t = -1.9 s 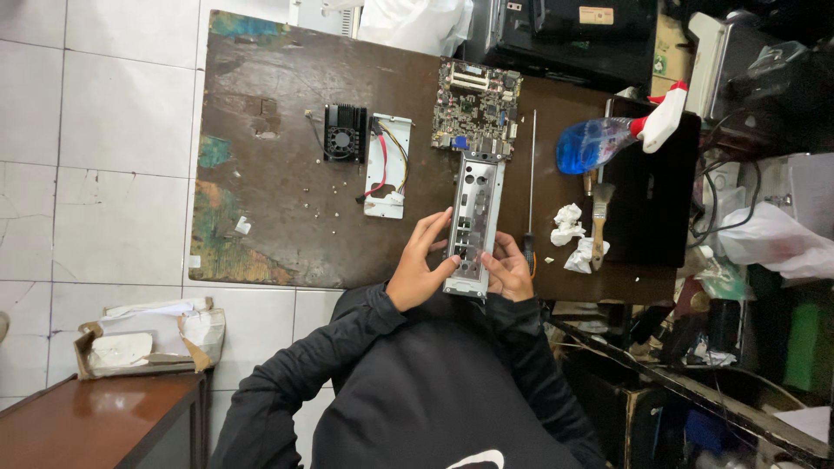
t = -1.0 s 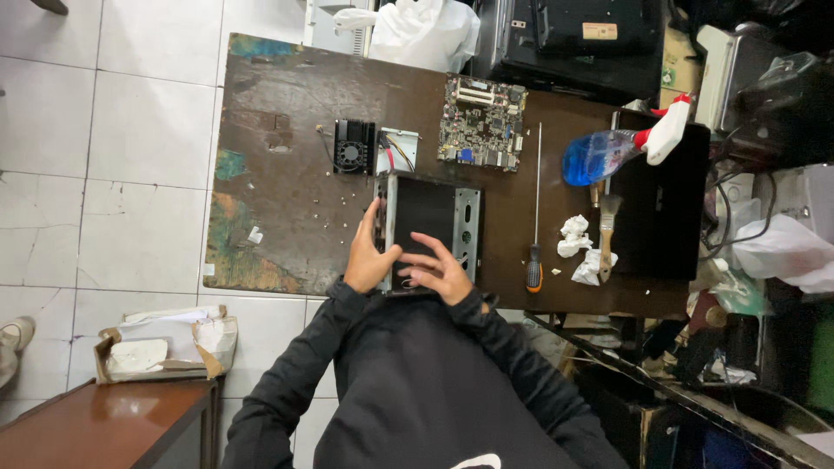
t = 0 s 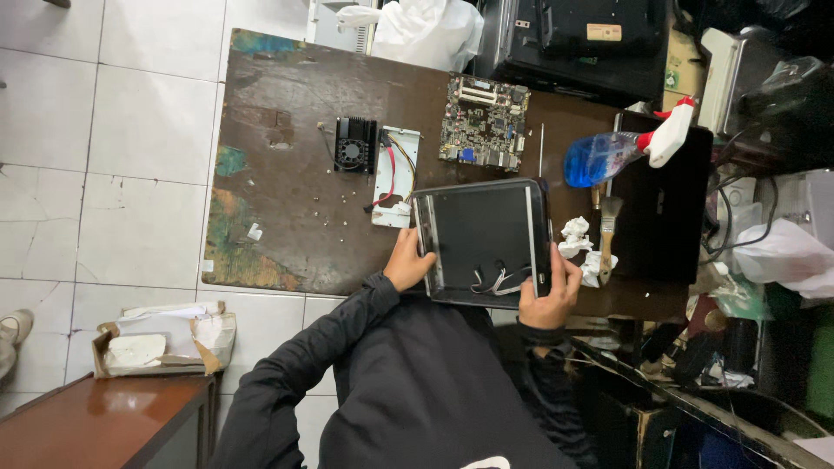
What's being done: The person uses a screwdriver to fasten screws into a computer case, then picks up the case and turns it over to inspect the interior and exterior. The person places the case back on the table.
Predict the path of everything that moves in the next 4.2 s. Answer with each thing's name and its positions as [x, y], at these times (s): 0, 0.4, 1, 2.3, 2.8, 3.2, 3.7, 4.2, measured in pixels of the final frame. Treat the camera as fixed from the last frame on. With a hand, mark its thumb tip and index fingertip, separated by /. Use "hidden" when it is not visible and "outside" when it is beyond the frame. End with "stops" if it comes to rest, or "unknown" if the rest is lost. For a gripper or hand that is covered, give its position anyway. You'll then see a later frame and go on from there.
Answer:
small black computer case: [482, 244] [481, 248] [477, 247] [474, 243] [467, 244] [465, 246] [465, 244] [477, 245]
left hand: [432, 257]/[430, 229] [424, 248]/[421, 241] [429, 242]/[419, 236] [432, 245]/[424, 213] [433, 246]/[421, 212] [424, 226]/[415, 224] [423, 227]/[414, 223] [426, 231]/[422, 224]
right hand: [529, 280]/[551, 246] [511, 283]/[539, 251] [508, 283]/[535, 250] [473, 291]/[495, 259] [463, 294]/[477, 264] [457, 294]/[467, 265] [459, 295]/[465, 265] [481, 292]/[491, 262]

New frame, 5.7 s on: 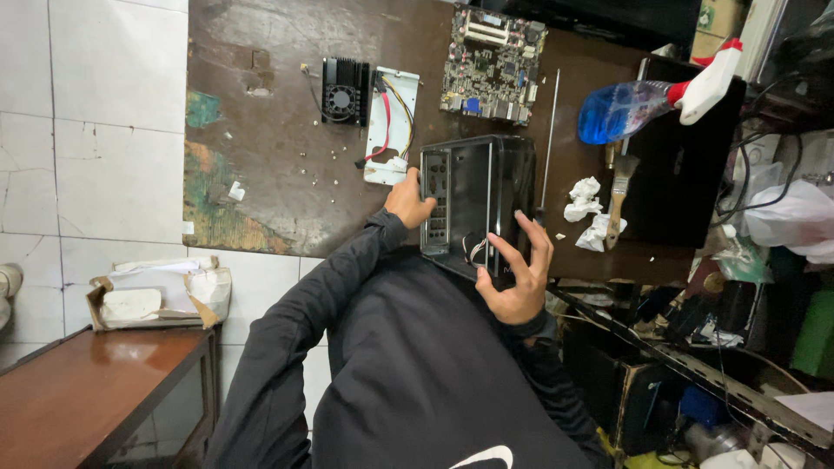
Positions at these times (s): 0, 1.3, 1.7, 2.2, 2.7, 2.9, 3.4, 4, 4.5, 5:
left hand: [430, 199]/[420, 182] [437, 201]/[421, 178] [423, 189]/[417, 187] [424, 188]/[415, 185] [422, 222]/[416, 217] [422, 223]/[414, 221] [422, 240]/[417, 224] stops

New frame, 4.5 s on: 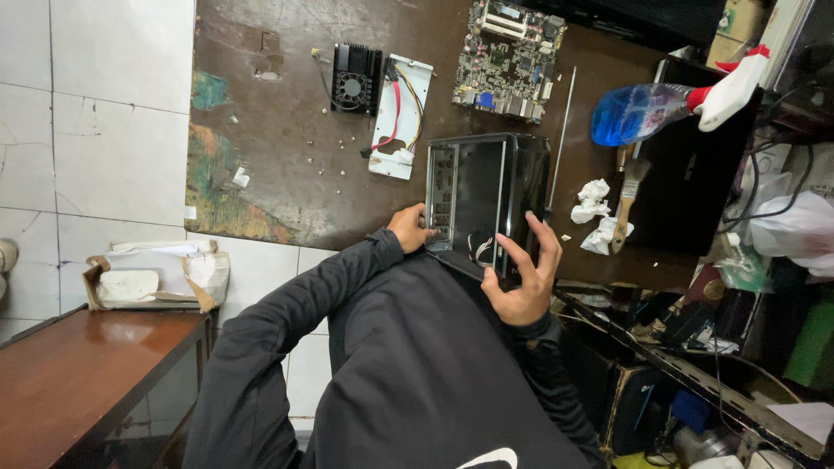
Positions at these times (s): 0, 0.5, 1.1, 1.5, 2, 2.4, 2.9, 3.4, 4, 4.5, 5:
left hand: [434, 232]/[427, 222] [433, 237]/[427, 222] [437, 236]/[431, 219] [435, 238]/[423, 221] [429, 234]/[422, 227] [429, 230]/[423, 221] [433, 238]/[425, 223] [435, 237]/[424, 220] [432, 191]/[440, 168] [439, 196]/[439, 165] [443, 194]/[435, 149]
right hand: [486, 266]/[498, 236] [485, 263]/[495, 235] [481, 264]/[490, 236] [479, 266]/[488, 237] [479, 266]/[488, 236] [475, 265]/[483, 236] [480, 265]/[489, 235] [482, 266]/[490, 236] [482, 266]/[489, 237] [479, 266]/[488, 236] [487, 267]/[515, 231]

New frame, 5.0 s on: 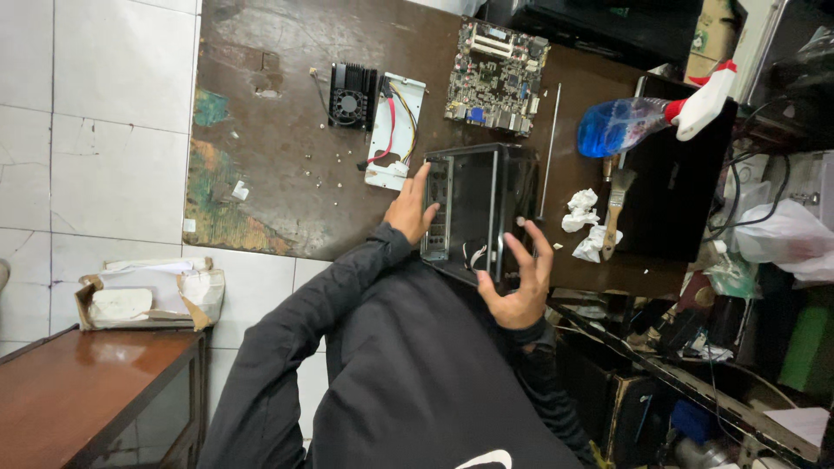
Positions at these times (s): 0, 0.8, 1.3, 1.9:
left hand: [438, 204]/[429, 161] [420, 208]/[415, 190] [423, 209]/[431, 165] [429, 209]/[416, 170]
right hand: [481, 271]/[507, 235] [511, 243]/[540, 216] [510, 237]/[534, 212] [506, 233]/[543, 209]

